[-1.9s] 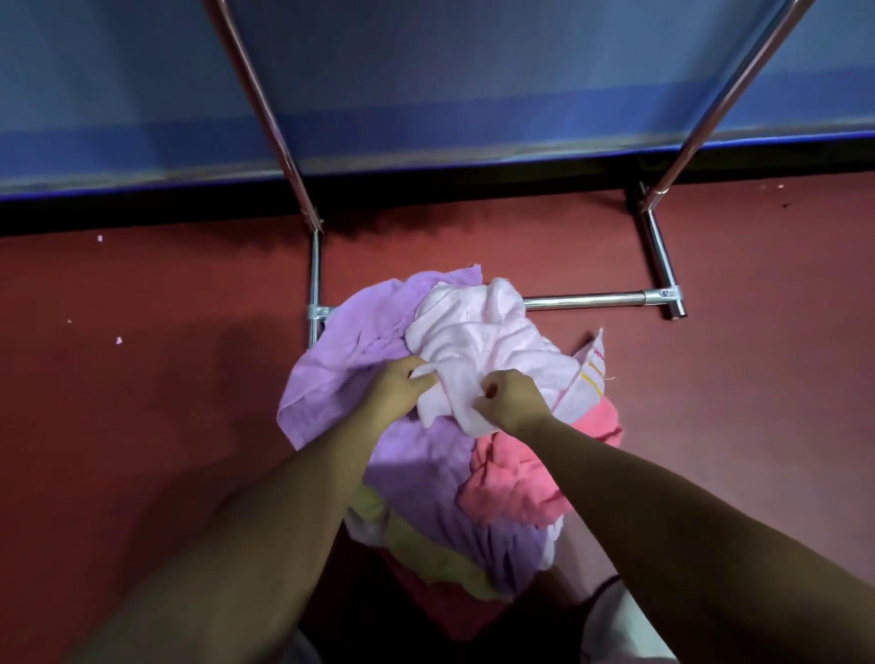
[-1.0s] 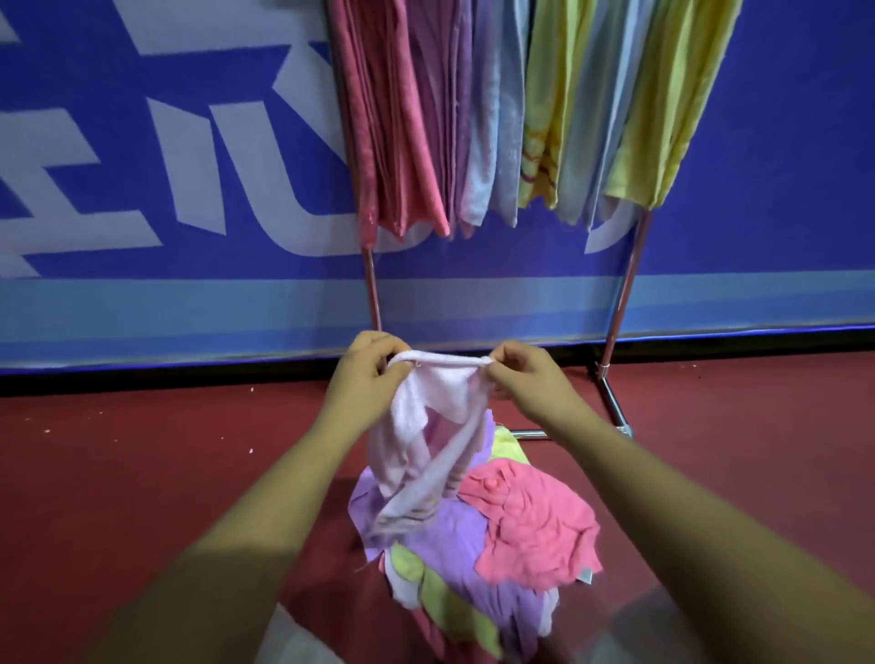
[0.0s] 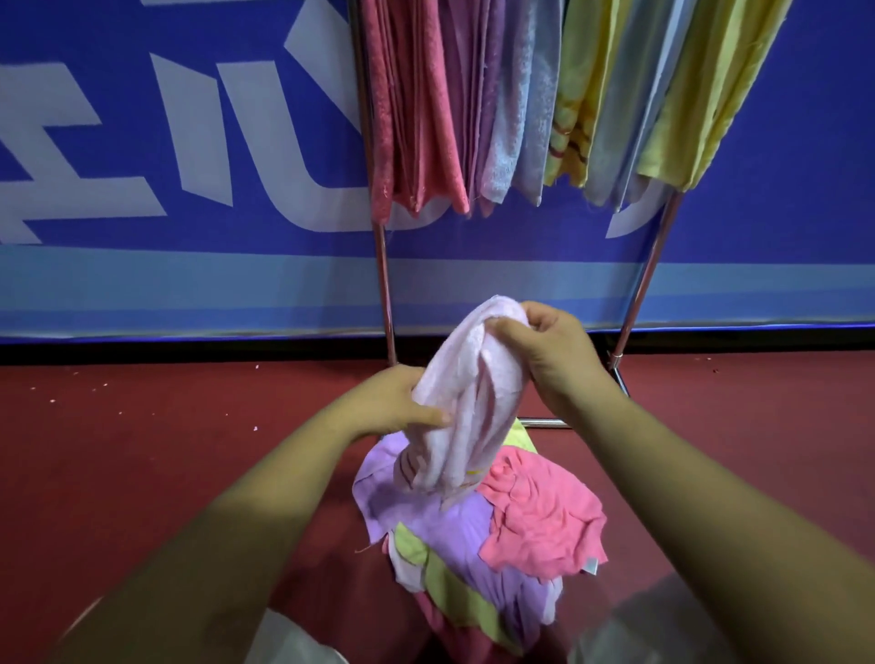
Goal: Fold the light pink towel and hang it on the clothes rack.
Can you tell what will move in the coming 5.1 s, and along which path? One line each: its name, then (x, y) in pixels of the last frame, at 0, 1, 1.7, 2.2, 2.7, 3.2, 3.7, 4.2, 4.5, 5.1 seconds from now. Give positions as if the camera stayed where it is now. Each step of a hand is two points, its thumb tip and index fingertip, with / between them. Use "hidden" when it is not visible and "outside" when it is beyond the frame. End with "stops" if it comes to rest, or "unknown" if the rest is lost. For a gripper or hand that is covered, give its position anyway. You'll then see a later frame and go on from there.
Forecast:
light pink striped towel: (468, 397) (486, 394) (458, 429) (458, 419) (486, 408) (461, 414) (480, 429) (472, 440) (471, 429) (480, 370)
left hand: (453, 419)/(454, 396) (425, 321)/(434, 313) (462, 342)/(466, 358) (447, 344)/(456, 346) (407, 377)/(390, 388) (346, 336)/(355, 317) (440, 354)/(442, 366) (440, 350)/(449, 360) (438, 375)/(415, 384) (404, 262)/(408, 267)
right hand: (489, 324)/(490, 334) (495, 338)/(514, 356) (460, 351)/(467, 351) (476, 345)/(488, 338) (537, 302)/(546, 310) (525, 310)/(539, 322) (499, 328)/(498, 320) (452, 367)/(456, 360) (478, 334)/(486, 347) (543, 243)/(544, 247)

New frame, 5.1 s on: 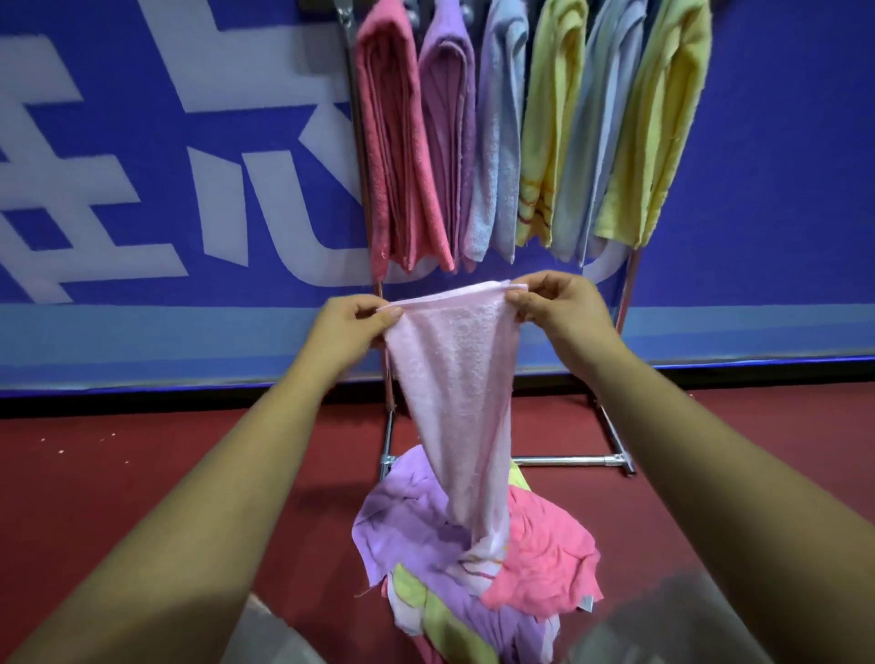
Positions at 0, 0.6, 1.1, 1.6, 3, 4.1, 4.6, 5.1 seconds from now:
light pink striped towel: (462, 404) (481, 285) (519, 301) (559, 317) (491, 326) (493, 357) (509, 323) (466, 286)
left hand: (397, 316)/(401, 320) (390, 44)/(400, 62) (411, 34)/(423, 61) (484, 99)/(518, 90) (481, 70)/(478, 69) (495, 119)/(492, 114) (491, 385)/(483, 376) (456, 229)/(475, 220)
right hand: (509, 299)/(510, 301) (602, 17)/(612, 36) (626, 40)/(629, 47) (616, 52)/(628, 44) (547, 72)/(581, 62) (479, 133)/(495, 145) outside (610, 264)/(627, 261)

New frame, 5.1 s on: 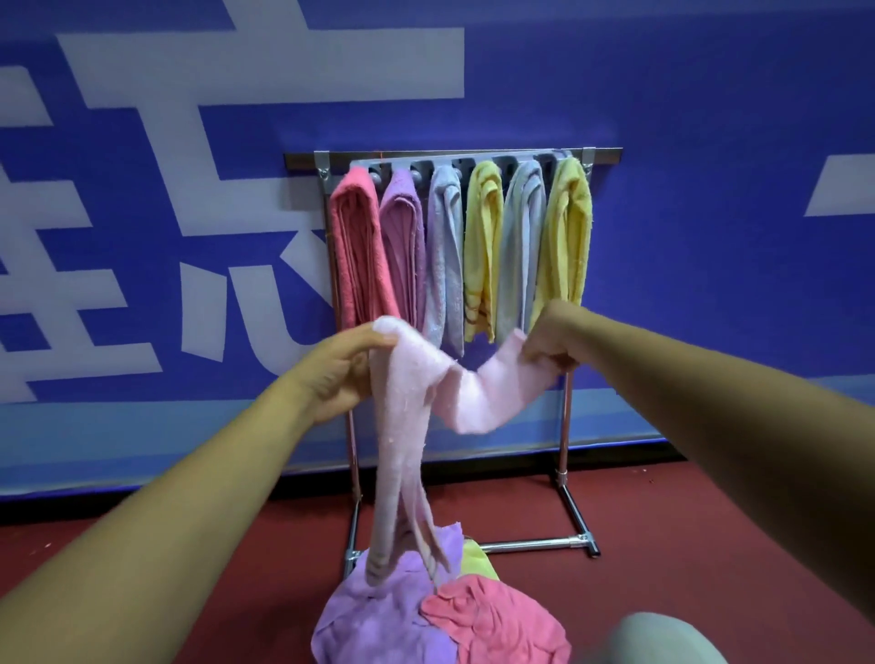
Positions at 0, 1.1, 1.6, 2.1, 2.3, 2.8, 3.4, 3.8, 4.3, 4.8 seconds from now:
light pink striped towel: (413, 383) (427, 309) (417, 202) (394, 222) (393, 215) (390, 235) (387, 237) (395, 241) (395, 246) (393, 253)
left hand: (400, 344)/(416, 335) (407, 293)/(417, 298) (393, 177)/(403, 182) (386, 183)/(383, 182) (387, 167)/(389, 169) (398, 184)/(395, 177) (381, 181)/(391, 172) (389, 230)/(385, 199) (380, 263)/(378, 227) (400, 346)/(395, 327)
right hand: (528, 361)/(539, 359) (441, 287)/(435, 292) (429, 188)/(436, 192) (417, 166)/(422, 166) (418, 153)/(422, 153) (410, 196)/(423, 202) (429, 190)/(423, 189) (423, 228)/(419, 216) (431, 257)/(423, 246) (421, 333)/(416, 312)

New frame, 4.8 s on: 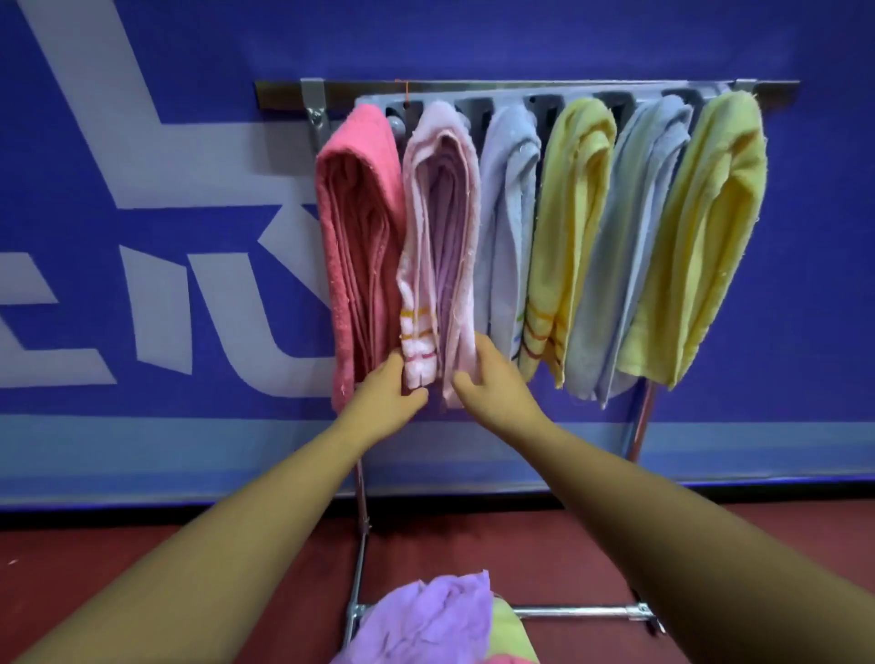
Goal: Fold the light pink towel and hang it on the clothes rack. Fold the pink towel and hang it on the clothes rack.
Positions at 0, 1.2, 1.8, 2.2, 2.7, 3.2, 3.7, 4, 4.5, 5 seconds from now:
light pink striped towel: (424, 260) hidden (425, 339) stops
bright pink towel: (509, 660) outside outside (445, 599) outside outside outside outside outside outside
left hand: (426, 389)/(418, 355) outside (449, 579)/(449, 584) (403, 551)/(405, 559) outside outside outside (394, 614)/(403, 608) outside (337, 646)/(312, 662)
right hand: (461, 376)/(453, 340) outside (498, 591)/(504, 599) (503, 578)/(506, 584) outside (530, 614)/(537, 624) (460, 621)/(476, 654) outside (457, 609)/(468, 634) (554, 535)/(557, 563)

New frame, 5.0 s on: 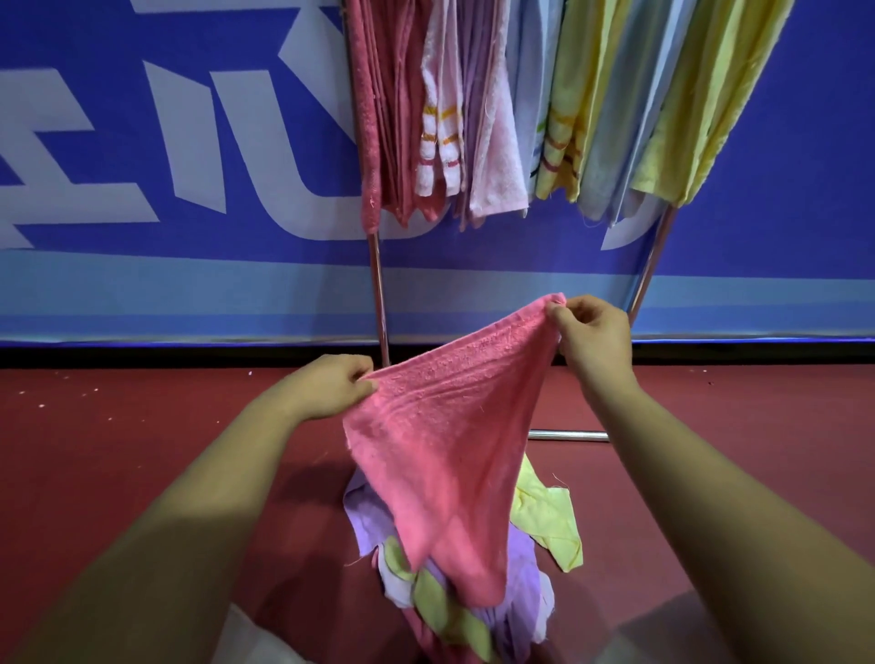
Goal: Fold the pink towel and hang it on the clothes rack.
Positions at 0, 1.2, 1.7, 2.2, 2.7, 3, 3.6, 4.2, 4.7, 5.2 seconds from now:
bright pink towel: (454, 438) (441, 473) (451, 451) (449, 409) (487, 301) (485, 316) (508, 357) (514, 381) (458, 384) (476, 378)
left hand: (375, 385)/(357, 391) (432, 361)/(424, 369) (395, 362)/(375, 368) (377, 264)/(363, 270) (339, 3)/(315, 4) outside (403, 18)/outside outside outside outside/(477, 45)
right hand: (553, 302)/(553, 326) (452, 371)/(444, 372) (503, 359)/(510, 358) (519, 271)/(517, 267) outside outside outside (598, 7)/(592, 31) (553, 23)/outside (520, 18)/(513, 47)

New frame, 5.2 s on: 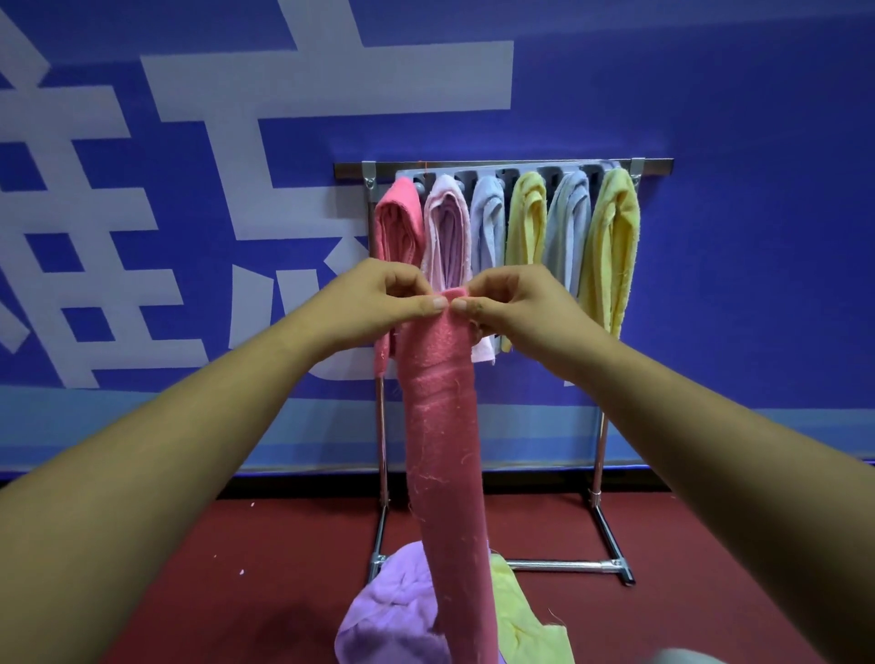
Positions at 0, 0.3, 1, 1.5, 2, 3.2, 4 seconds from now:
bright pink towel: (444, 465) (456, 468) (450, 470) (461, 455) (473, 448) (495, 381) (533, 239)
left hand: (450, 302)/(440, 315) (434, 326)/(418, 329) (447, 300)/(449, 301) (459, 362)/(467, 340) (454, 480)/(459, 470) (472, 346)/(482, 345) (506, 206)/(511, 206)
right hand: (457, 305)/(457, 310) (479, 310)/(482, 319) (483, 304)/(473, 289) (471, 275)/(478, 286) (542, 242)/(550, 255) (533, 338)/(537, 344) (545, 194)/(553, 207)

